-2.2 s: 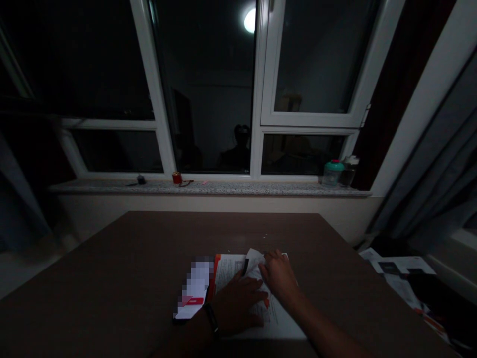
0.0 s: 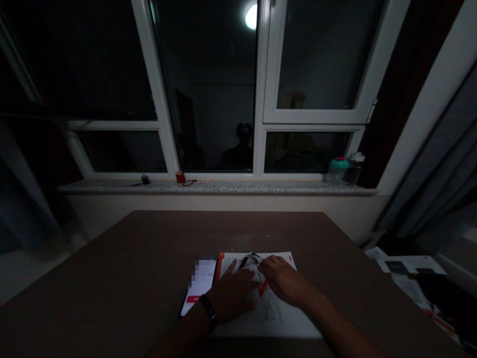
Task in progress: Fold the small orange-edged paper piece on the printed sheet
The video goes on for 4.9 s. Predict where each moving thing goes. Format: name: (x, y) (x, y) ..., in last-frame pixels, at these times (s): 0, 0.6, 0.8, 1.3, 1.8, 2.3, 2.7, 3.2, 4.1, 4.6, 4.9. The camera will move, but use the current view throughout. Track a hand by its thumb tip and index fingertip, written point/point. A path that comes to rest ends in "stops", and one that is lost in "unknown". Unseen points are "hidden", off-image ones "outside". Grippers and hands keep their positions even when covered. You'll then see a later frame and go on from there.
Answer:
left hand: (256, 310)/(262, 288) (256, 319)/(262, 292) (257, 320)/(263, 293) (256, 317)/(264, 294) (256, 316)/(264, 296) (256, 316)/(263, 296) (256, 321)/(263, 297) (255, 323)/(265, 297) (254, 325)/(262, 294) (258, 326)/(263, 291) (259, 327)/(264, 295)
right hand: (269, 280)/(257, 273) (266, 278)/(260, 277) (266, 277)/(262, 279) (263, 274)/(257, 267) (264, 277)/(256, 261) (265, 277)/(259, 274) (266, 277)/(258, 276) (264, 276)/(258, 276) (263, 292)/(257, 276) (267, 282)/(256, 274) (266, 279)/(257, 275)

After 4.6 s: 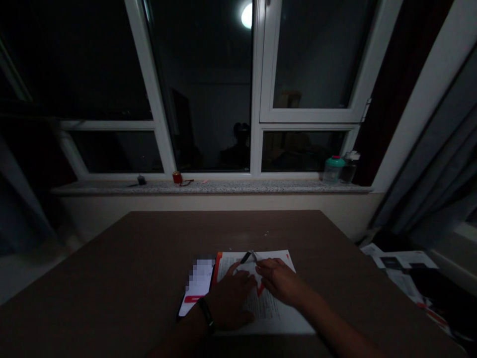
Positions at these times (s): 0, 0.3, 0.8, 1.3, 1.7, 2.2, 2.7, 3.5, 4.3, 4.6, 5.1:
orange-edged folded paper: (252, 270) (252, 270) (252, 268) (254, 269) (255, 272) (254, 271) (254, 270) (250, 276) (247, 281) (247, 282) (244, 283)
left hand: (256, 324)/(261, 289) (257, 325)/(262, 293) (256, 323)/(262, 290) (257, 323)/(262, 292) (257, 325)/(260, 299) (257, 323)/(263, 298) (256, 327)/(264, 290) (241, 275)/(241, 268) (238, 272)/(240, 264) (238, 276)/(240, 263) (233, 271)/(237, 258)
right hand: (265, 280)/(254, 273) (264, 278)/(254, 274) (262, 280)/(257, 277) (264, 264)/(257, 267) (266, 274)/(257, 276) (266, 268)/(257, 272) (266, 267)/(260, 269) (262, 278)/(251, 279) (257, 284)/(247, 285) (257, 286)/(247, 287) (254, 291)/(248, 293)

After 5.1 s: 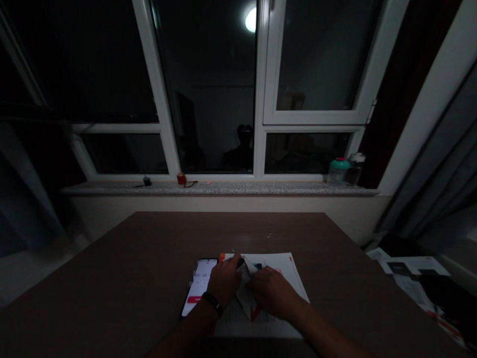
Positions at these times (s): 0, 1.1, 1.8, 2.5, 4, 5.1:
orange-edged folded paper: (246, 284) (251, 276) (255, 275) (256, 275) (259, 272) (258, 270)
left hand: (236, 273)/(240, 260) (244, 270)/(242, 271) (251, 279)/(253, 272) (249, 287)/(253, 280) (254, 301)/(260, 289) (253, 302)/(256, 296)
right hand: (256, 293)/(250, 295) (261, 285)/(249, 277) (265, 276)/(257, 271) (266, 279)/(251, 274) (267, 277)/(253, 271) (261, 279)/(251, 269)

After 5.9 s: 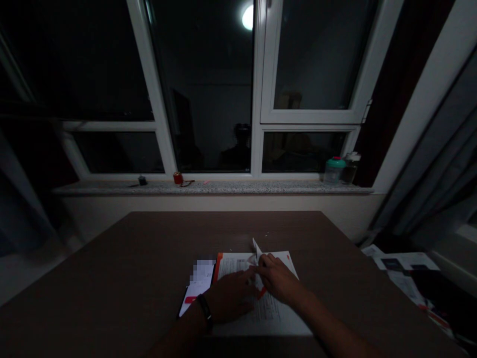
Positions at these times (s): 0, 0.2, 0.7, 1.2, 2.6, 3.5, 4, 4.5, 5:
left hand: (251, 309)/(261, 295) (250, 306)/(258, 287) (251, 311)/(257, 292) (253, 318)/(260, 291) (252, 324)/(261, 299) (252, 319)/(261, 295) stops

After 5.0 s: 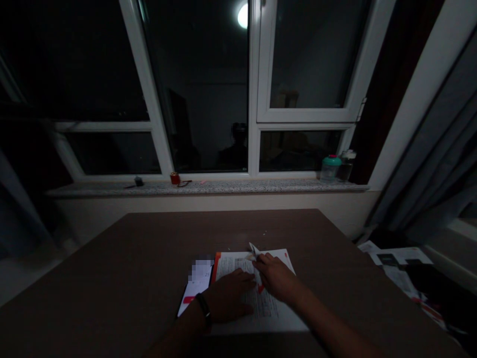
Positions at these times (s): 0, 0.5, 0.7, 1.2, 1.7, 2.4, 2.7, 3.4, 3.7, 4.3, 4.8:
orange-edged folded paper: (256, 270) (255, 269) (255, 270) (255, 270) (254, 269) (254, 270) (254, 269) (251, 259) (248, 264) stops
left hand: (252, 317)/(260, 291) (249, 310)/(257, 286) (247, 309)/(256, 287) (249, 302)/(254, 277) (248, 301)/(253, 273) (252, 313)/(256, 286) (254, 313)/(258, 300) (248, 291)/(250, 275) (248, 292)/(250, 275) (240, 279)/(242, 275) (242, 279)/(245, 276)
right hand: (264, 274)/(252, 268) (263, 274)/(253, 269) (263, 274)/(252, 269) (263, 274)/(252, 269) (264, 275)/(253, 271) (264, 276)/(252, 272) (265, 276)/(254, 274) (266, 265)/(260, 264) (265, 275)/(255, 273) (265, 270)/(257, 266) (257, 285)/(248, 277)

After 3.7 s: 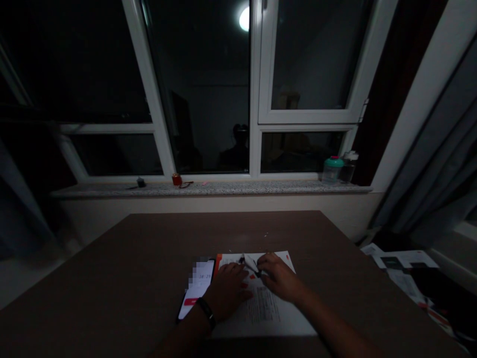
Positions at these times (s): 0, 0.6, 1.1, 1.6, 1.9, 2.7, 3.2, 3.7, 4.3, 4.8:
left hand: (250, 294)/(252, 277) (241, 281)/(243, 277) (244, 282)/(246, 278) (252, 300)/(257, 283) (254, 312)/(258, 284) (252, 289)/(252, 284) (248, 286)/(245, 278) (250, 295)/(252, 279) (257, 311)/(259, 281) (261, 327)/(261, 283)
right hand: (266, 278)/(257, 275) (266, 272)/(258, 268) (258, 287)/(249, 279) (262, 274)/(259, 275) (260, 279)/(259, 275) (259, 287)/(251, 282) (259, 287)/(250, 287) (264, 278)/(256, 273) stops

